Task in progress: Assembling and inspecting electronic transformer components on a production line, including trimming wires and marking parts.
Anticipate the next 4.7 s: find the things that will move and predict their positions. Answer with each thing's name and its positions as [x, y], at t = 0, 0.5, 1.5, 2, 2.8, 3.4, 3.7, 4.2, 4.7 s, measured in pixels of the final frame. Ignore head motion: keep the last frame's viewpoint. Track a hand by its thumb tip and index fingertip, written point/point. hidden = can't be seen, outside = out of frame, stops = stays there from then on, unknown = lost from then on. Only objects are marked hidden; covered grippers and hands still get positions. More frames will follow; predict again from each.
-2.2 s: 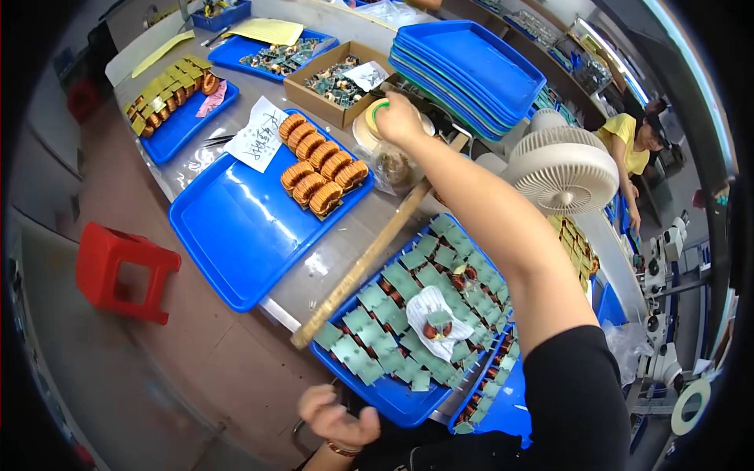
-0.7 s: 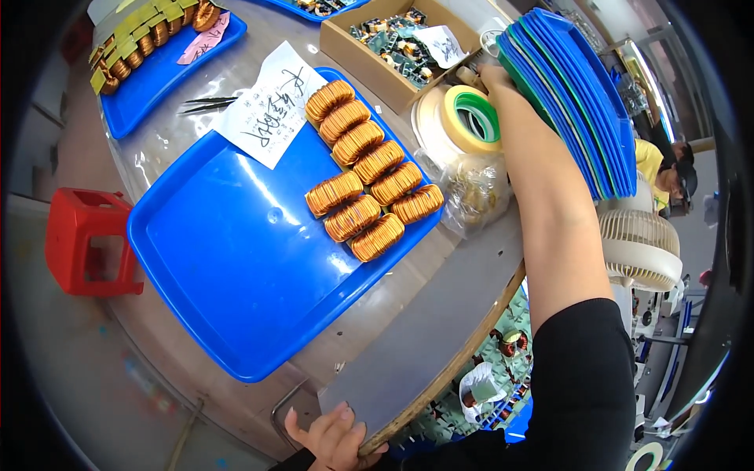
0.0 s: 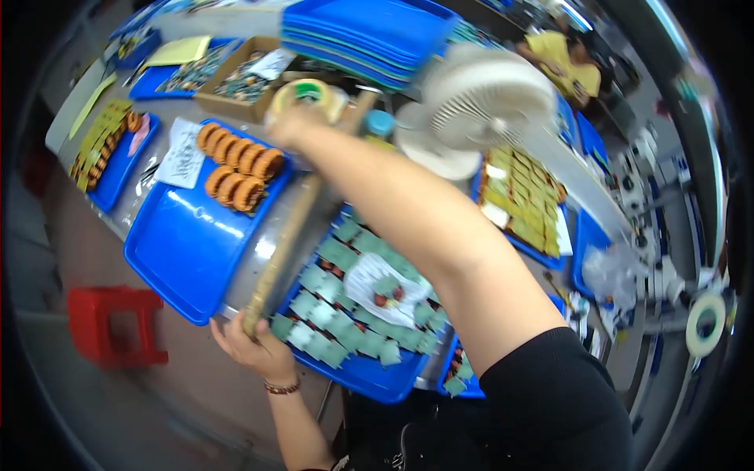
copper toroidal coil with green base plate: [390, 352] [390, 352] [390, 352] [357, 336] [552, 402] [537, 391] [534, 395] [534, 386] [545, 400]
pliers with blue and black handles: hidden hidden [554, 376] [554, 376] [554, 376] [554, 376] [554, 376] [552, 377] [545, 399]
yellow tape roll with green core: [303, 98] [457, 331] hidden hidden hidden hidden hidden hidden hidden
left hand: [257, 320]/[239, 313] [233, 288]/[214, 278] [441, 373]/[433, 368] [367, 337]/[343, 335] [544, 408]/[543, 385] [530, 395]/[530, 367] [527, 391]/[526, 363] [531, 392]/[527, 359] [539, 412]/[537, 377]
right hand: [262, 135]/[291, 92] [482, 342]/[529, 277] [502, 402]/[524, 382] [519, 410]/[542, 395] [532, 410]/[555, 390] [521, 395]/[540, 383] [514, 407]/[538, 382] [547, 387]/[559, 373] [535, 409]/[553, 392]

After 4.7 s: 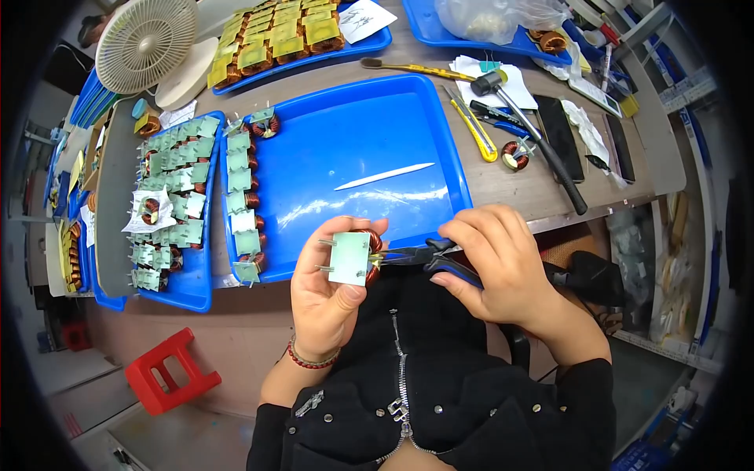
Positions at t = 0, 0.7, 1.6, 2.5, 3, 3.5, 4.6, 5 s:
copper toroidal coil with green base plate: [355, 258] [331, 239] [350, 264] [362, 248] [362, 251] [347, 246] [300, 240] [316, 255]
pliers with blue and black handles: [434, 254] [453, 243] [500, 198] stops
left hand: [362, 290]/[345, 213] [315, 254]/[325, 195] [312, 255]/[338, 201] [375, 273]/[351, 201] [374, 264]/[364, 209] [327, 262]/[329, 204] [333, 256]/[308, 197] [291, 274]/[294, 203]
right hand: [442, 279]/[449, 232] [459, 262]/[468, 217] [381, 288]/[373, 225] [382, 269]/[379, 228] [384, 273]/[382, 230] [367, 272]/[361, 218] [335, 260]/[312, 234] [343, 284]/[336, 210]

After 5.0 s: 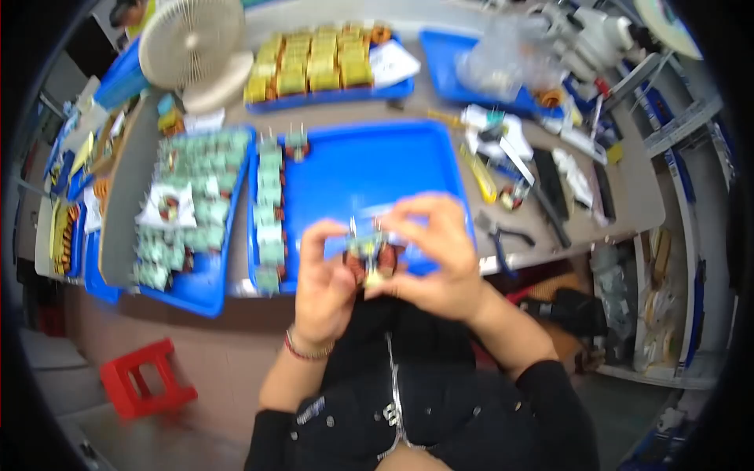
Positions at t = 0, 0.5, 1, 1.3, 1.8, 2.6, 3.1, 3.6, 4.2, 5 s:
copper toroidal coil with green base plate: [371, 258] [373, 271] [352, 267] [370, 257] [392, 250] [386, 254] [379, 240] [373, 239] [410, 249] [407, 251]
pliers with blue and black handles: [496, 233] [496, 233] [496, 233] [496, 236] [456, 244] [446, 258] [435, 236] [509, 229] [504, 239] [504, 239]
left hand: [338, 277]/[337, 221] [345, 290]/[347, 247] [307, 257]/[348, 218] [345, 243]/[369, 215] [365, 236]/[392, 214] [409, 267]/[389, 223] [380, 234]/[383, 211] [330, 216]/[373, 188] [367, 227]/[403, 189] [357, 229]/[406, 200]
right hand: [373, 294]/[380, 228] [382, 295]/[385, 246] [413, 287]/[426, 231] [494, 254]/[505, 229] [464, 264]/[465, 230] [447, 284]/[437, 257] [452, 248]/[439, 222] [499, 249]/[515, 217] [436, 292]/[465, 218] [397, 285]/[420, 226]

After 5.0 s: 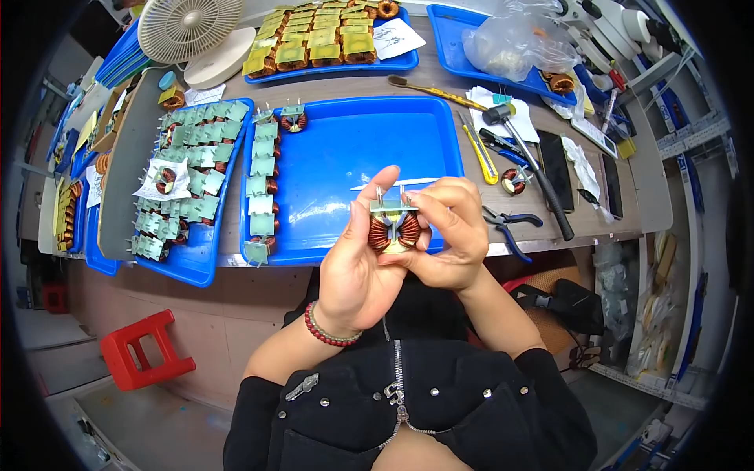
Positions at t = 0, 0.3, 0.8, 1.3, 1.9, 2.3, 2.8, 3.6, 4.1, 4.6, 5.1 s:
copper toroidal coil with green base plate: [394, 225] [375, 224] [379, 222] [391, 215] [384, 211] [350, 217] [317, 245] [353, 227] [356, 217] [363, 222] [363, 223]
white pointed plastic stick: [398, 184] [398, 184] [398, 184] [398, 184] [398, 184] [398, 184] [398, 184] [398, 184] [514, 251] [463, 283] [468, 301]
left hand: [342, 198]/[397, 172] [330, 177]/[403, 176] [332, 177]/[392, 169] [302, 176]/[405, 157] [356, 235]/[344, 180] [341, 250]/[325, 195] [271, 238]/[312, 188] [314, 207]/[358, 174] [309, 202]/[364, 164] [316, 215]/[376, 171] [315, 213]/[371, 173]
right hand: [382, 260]/[408, 199] [377, 257]/[389, 197] [376, 244]/[397, 197] [384, 247]/[405, 184] [379, 237]/[394, 186] [355, 237]/[352, 203] [330, 272]/[324, 225] [434, 189]/[436, 168] [450, 265]/[458, 251] [395, 272]/[407, 252] [408, 288]/[425, 270]

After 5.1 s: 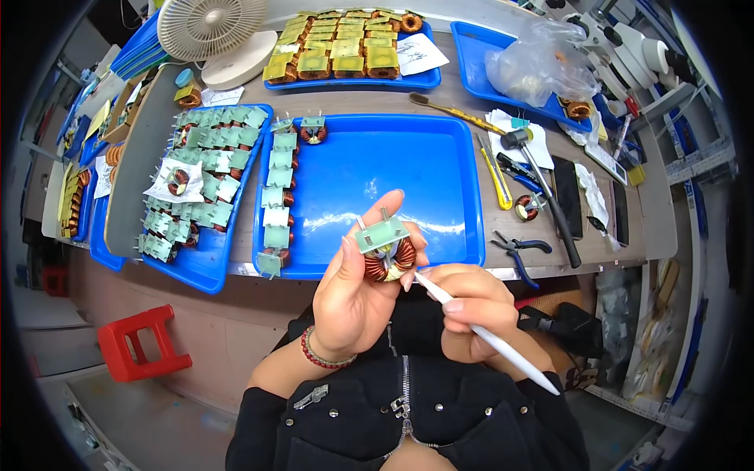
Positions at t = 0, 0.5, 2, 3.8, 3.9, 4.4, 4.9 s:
copper toroidal coil with green base plate: [385, 248] [394, 247] [399, 257] [393, 260] [400, 254] [391, 251] [379, 253]
white pointed plastic stick: [485, 334] [453, 339] [434, 263] [432, 267] [438, 264] [430, 260] [446, 258]
left hand: [339, 237]/[396, 198] [355, 243]/[397, 201] [387, 267]/[387, 211] [390, 278]/[383, 221] [391, 278]/[379, 216] [387, 276]/[371, 212] [345, 253]/[371, 198]
right hand: [427, 317]/[446, 302] [403, 306]/[415, 294] [392, 289]/[413, 230] [397, 286]/[412, 236] [399, 284]/[413, 235] [392, 278]/[405, 237] [393, 291]/[420, 223]

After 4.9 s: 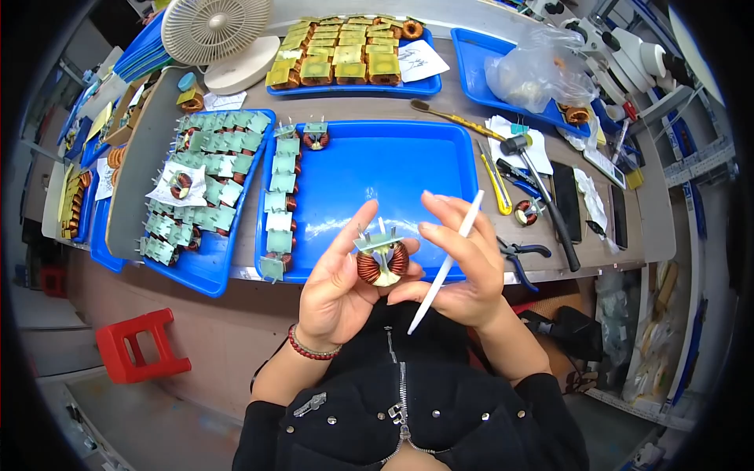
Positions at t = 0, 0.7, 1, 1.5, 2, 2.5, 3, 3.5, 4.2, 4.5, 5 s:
copper toroidal coil with green base plate: [382, 258] [385, 269] [366, 262] [336, 196] [314, 142] stops
white pointed plastic stick: [447, 263] [435, 271] [420, 263] [371, 202] [337, 151] [366, 158] [348, 109] outside outside outside [443, 276]
left hand: [348, 257]/[373, 204] [346, 273]/[362, 245] [340, 267]/[349, 230] [293, 255]/[256, 217] [244, 236]/[231, 222] [242, 231]/[232, 229] [245, 232]/[235, 229] [257, 242]/[247, 235] [248, 239]/[242, 236] [245, 228]/[232, 218] [239, 232]/[218, 222]
right hand: [395, 295]/[421, 229] [389, 300]/[402, 250] [377, 295]/[388, 240] [343, 215]/[353, 194] [321, 165]/[332, 149] [343, 175]/[357, 150] [320, 112]/[314, 81] outside outside [296, 6]/outside [416, 285]/[413, 261]

